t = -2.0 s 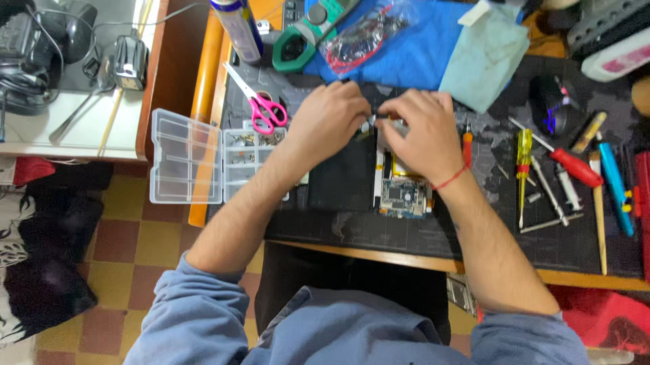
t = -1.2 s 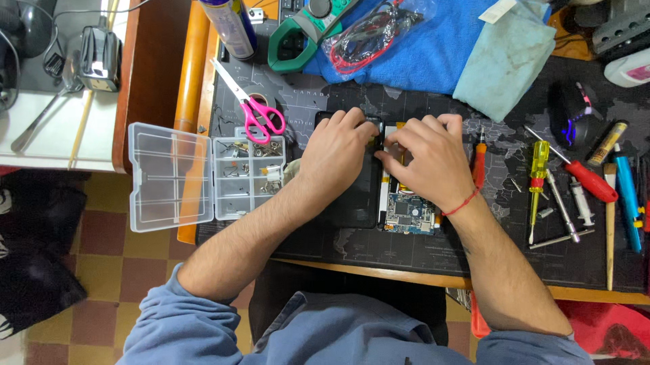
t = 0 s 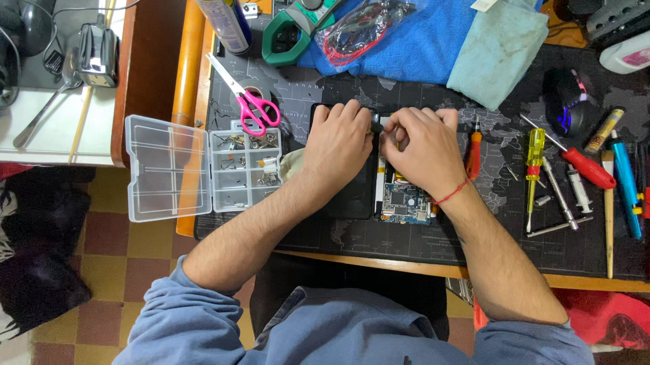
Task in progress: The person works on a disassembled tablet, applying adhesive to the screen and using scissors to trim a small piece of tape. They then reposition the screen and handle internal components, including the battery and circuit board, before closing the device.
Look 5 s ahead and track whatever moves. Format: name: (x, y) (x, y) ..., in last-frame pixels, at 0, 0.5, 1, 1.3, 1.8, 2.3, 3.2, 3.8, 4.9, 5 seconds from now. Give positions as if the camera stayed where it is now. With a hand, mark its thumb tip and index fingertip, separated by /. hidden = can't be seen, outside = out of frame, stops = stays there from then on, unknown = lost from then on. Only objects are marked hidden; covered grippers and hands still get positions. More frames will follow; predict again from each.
small round wired component: hidden (373, 137) (377, 136) (376, 135) (374, 135) hidden hidden hidden (357, 142) (358, 142)
right hand: (385, 140)/(389, 135) (382, 136)/(392, 134) (386, 138)/(392, 120) (383, 136)/(380, 124) (393, 125)/(387, 115) (389, 127)/(386, 122) (388, 129)/(386, 126) (388, 127)/(394, 117) (380, 131)/(381, 115) (379, 132)/(378, 116)

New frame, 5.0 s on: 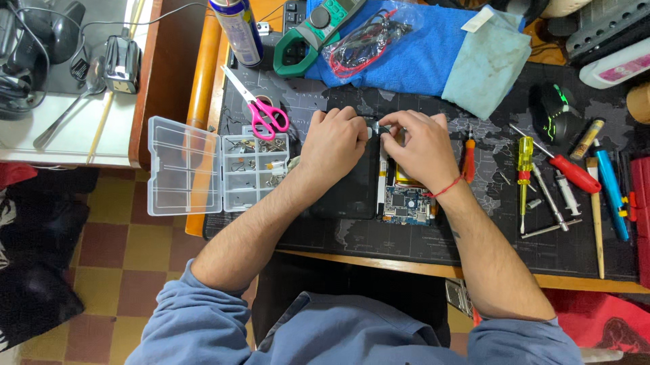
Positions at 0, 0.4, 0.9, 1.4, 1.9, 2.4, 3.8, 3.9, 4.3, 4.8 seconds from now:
black tablet panel: (344, 167) (343, 167) (345, 153) (344, 150) (343, 172) stops
small round wired component: (370, 133) (370, 131) (373, 118) (377, 128) (377, 128) (373, 152) hidden hidden hidden (373, 155)
left hand: (359, 140)/(357, 140) (358, 141)/(356, 140) (360, 137)/(357, 132) (364, 148)/(360, 114) (367, 172)/(354, 130) (367, 144)/(356, 141) (367, 149)/(361, 138) (367, 148)/(361, 138) (368, 148)/(360, 141) (363, 149)/(359, 138)

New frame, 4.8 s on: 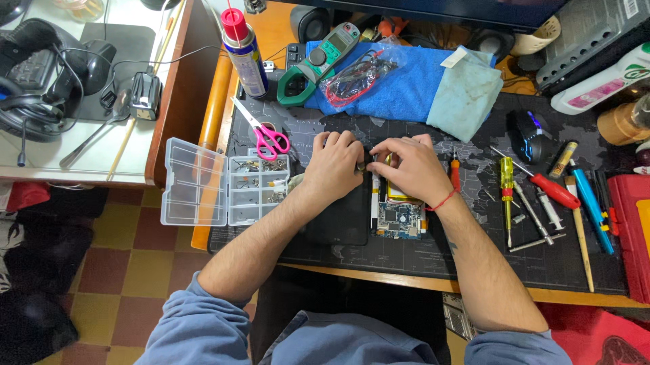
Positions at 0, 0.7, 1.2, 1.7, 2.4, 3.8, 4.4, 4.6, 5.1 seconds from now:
right hand: (373, 168)/(372, 155) (374, 166)/(374, 152) (380, 167)/(376, 152) (380, 167)/(377, 152) (379, 166)/(376, 152) (365, 172)/(367, 153) (355, 170)/(366, 156) (359, 174)/(367, 158) (370, 169)/(371, 165)

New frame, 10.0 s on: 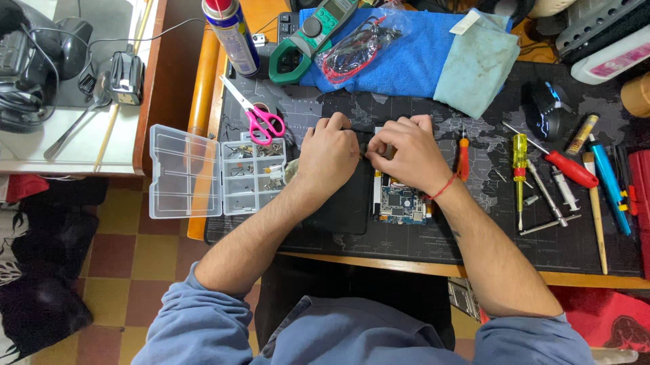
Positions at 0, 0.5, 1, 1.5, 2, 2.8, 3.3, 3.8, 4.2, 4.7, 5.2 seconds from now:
black tablet panel: (337, 182) (337, 182) (335, 181) (335, 182) (335, 182) (339, 185) (340, 184) (342, 182) (345, 176) stops
left hand: (353, 155)/(350, 150) (353, 154)/(351, 152) (354, 147)/(350, 150) (360, 152)/(353, 152) (359, 150)/(351, 154) (356, 160)/(354, 158) (356, 156)/(355, 156) (355, 153)/(354, 154) (359, 145)/(358, 150) (369, 139)/(361, 148) (370, 142)/(365, 144)
right hand: (370, 153)/(378, 154) (365, 152)/(375, 153) (369, 157)/(377, 156) (369, 153)/(371, 151) (369, 156)/(370, 149) (370, 155)/(370, 146) (370, 156)/(371, 145) (375, 150)/(373, 146) (373, 147)/(378, 139) (380, 143)/(389, 117) (378, 141)/(378, 120)

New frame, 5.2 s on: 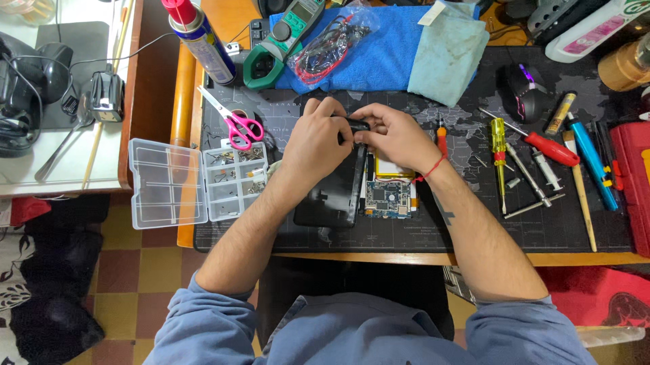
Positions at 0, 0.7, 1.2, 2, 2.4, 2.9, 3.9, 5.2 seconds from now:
right hand: (355, 136)/(354, 117) (358, 138)/(356, 114) (360, 133)/(357, 112) (359, 147)/(363, 143) (360, 145)/(360, 141) (359, 146)/(366, 146) (362, 144)/(364, 144) (369, 139)/(360, 140)

